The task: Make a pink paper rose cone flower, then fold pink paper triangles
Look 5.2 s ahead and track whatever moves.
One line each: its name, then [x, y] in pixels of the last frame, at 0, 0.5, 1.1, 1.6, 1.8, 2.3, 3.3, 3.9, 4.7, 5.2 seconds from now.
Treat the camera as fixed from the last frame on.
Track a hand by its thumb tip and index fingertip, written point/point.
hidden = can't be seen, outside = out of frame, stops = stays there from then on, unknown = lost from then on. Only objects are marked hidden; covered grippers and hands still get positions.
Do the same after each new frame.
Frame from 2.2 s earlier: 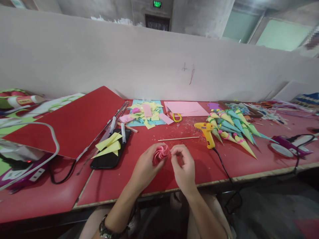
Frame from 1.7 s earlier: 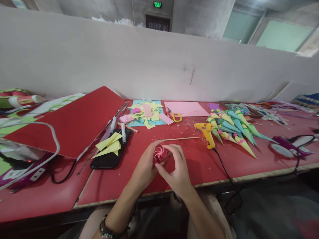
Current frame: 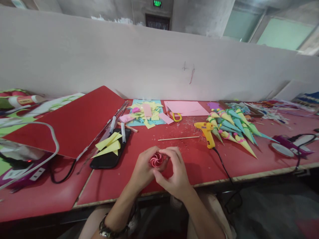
pink paper rose: [158, 161] [158, 162] [160, 163] [161, 163] [166, 159] [170, 149] [168, 151] [171, 152] [157, 143] [157, 143]
yellow paper cone: [110, 149] [110, 149] [110, 149] [110, 149] [110, 149] [112, 148] [115, 140] [154, 148] [157, 158] [156, 152]
left hand: [164, 160]/[160, 163] [161, 165]/[160, 165] [161, 164]/[163, 162] [161, 168]/[167, 148] [166, 174]/[167, 145] [116, 148]/[114, 140] [124, 144]/[126, 142] [161, 149]/[158, 150] [165, 158]/[164, 157] [160, 153]/[156, 158]
right hand: [157, 171]/[159, 154] [155, 172]/[158, 153] [155, 168]/[156, 155] [157, 166]/[155, 161] [163, 160]/[161, 156] [168, 151]/[167, 145] [166, 156]/[167, 146] [166, 159]/[169, 142] [200, 137]/[202, 131] [208, 137]/[208, 131]

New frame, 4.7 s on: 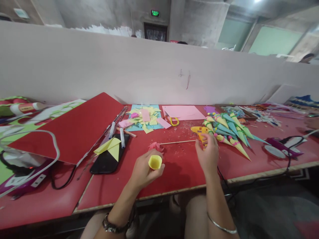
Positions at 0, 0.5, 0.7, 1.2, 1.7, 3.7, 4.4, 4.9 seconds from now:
yellow paper cone: [155, 163] [154, 157] [139, 154] [138, 153] [137, 154] [141, 158] stops
yellow hot glue gun: [201, 131] [201, 132] [203, 134] [173, 150] [168, 150] [188, 139] [184, 140] [180, 143]
left hand: [162, 162]/[162, 161] [158, 158]/[154, 162] [147, 151]/[148, 154] [136, 154]/[141, 148] [137, 150]/[140, 149] unknown
right hand: [197, 141]/[198, 135] [204, 141]/[204, 135] [193, 142]/[201, 141] [170, 160]/[176, 157] [174, 160]/[172, 155] [189, 146]/[191, 141] [188, 148]/[187, 144] [187, 148]/[185, 144]

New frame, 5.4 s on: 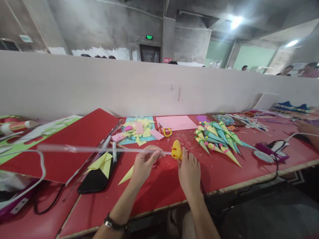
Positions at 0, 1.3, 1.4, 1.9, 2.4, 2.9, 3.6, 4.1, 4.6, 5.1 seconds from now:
yellow hot glue gun: [176, 150] [176, 152] [176, 151] [175, 149] [178, 144] [175, 143] [174, 142] [173, 146] [169, 147] [176, 144]
long translucent glue stick: [102, 150] [139, 202] [142, 203] [130, 198] [121, 198] [115, 198] [122, 125] [203, 107] [242, 83] [243, 116]
left hand: [160, 150]/[161, 154] [166, 165]/[170, 163] [167, 165]/[170, 163] [164, 158]/[168, 158] [163, 156]/[166, 155] [162, 155]/[166, 153] [171, 135]/[169, 140] [186, 130]/[176, 137] [181, 134]/[174, 139] [139, 160]/[139, 148]
right hand: [182, 160]/[183, 149] [182, 161]/[182, 151] [184, 162]/[182, 151] [183, 163]/[181, 152] [183, 162]/[183, 147] [182, 161]/[180, 147] [180, 153]/[180, 145] [180, 151]/[181, 150] [177, 151]/[177, 149] [177, 154]/[182, 146]

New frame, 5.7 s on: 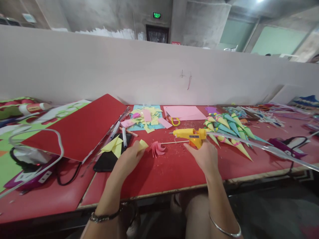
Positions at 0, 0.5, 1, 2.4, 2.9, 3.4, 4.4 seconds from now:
yellow paper cone: [142, 146] [139, 148] [144, 149] [138, 150] [138, 150] [138, 151] [188, 179]
yellow hot glue gun: [192, 135] [183, 142] [172, 147] [166, 145] [167, 145] [168, 144] hidden
long translucent glue stick: [264, 147] [250, 140] [237, 138] [223, 135] [224, 133] [224, 134] hidden
left hand: [143, 150]/[142, 148] [145, 147]/[143, 150] [150, 148]/[149, 151] [144, 146]/[143, 150] [144, 146]/[143, 151] [143, 146]/[143, 151] [208, 177]/[205, 182]
right hand: [187, 142]/[195, 140] [178, 151]/[182, 150] [177, 155]/[176, 153] [175, 156]/[171, 147] [169, 157]/[171, 143] [174, 155]/[172, 143] unknown

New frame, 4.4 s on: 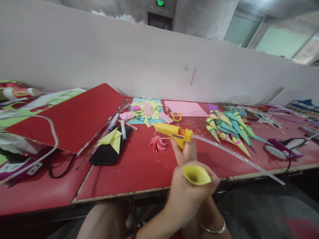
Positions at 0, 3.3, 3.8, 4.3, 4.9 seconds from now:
yellow paper cone: [196, 176] [187, 166] [195, 173] [178, 166] [171, 147]
yellow hot glue gun: hidden [177, 133] [184, 132] [194, 131] hidden
long translucent glue stick: hidden [211, 190] [222, 200] [199, 205] [217, 194]
left hand: [216, 174]/[212, 179] [197, 149]/[187, 141] [213, 163]/[194, 147] [194, 157]/[193, 171] [182, 139]/[187, 140]

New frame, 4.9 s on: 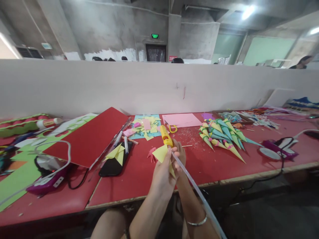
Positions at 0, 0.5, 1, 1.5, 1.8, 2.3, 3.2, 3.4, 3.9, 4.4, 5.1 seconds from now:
yellow paper cone: [162, 156] [163, 153] [168, 168] [134, 142] [136, 148] [143, 154] stops
yellow hot glue gun: hidden hidden hidden [178, 141] [176, 144] [171, 150] [165, 152] stops
long translucent glue stick: [199, 193] [239, 169] [226, 156] [217, 148] [211, 143] [210, 144] [206, 146] [210, 146] [213, 145] [217, 147] [215, 143]
left hand: [171, 149]/[175, 149] [169, 146]/[172, 142] [181, 165]/[181, 163] [138, 145]/[136, 144] [140, 150]/[138, 150] [141, 154]/[143, 148] [143, 155]/[144, 149] [142, 155]/[144, 149] [141, 154]/[142, 147] stops

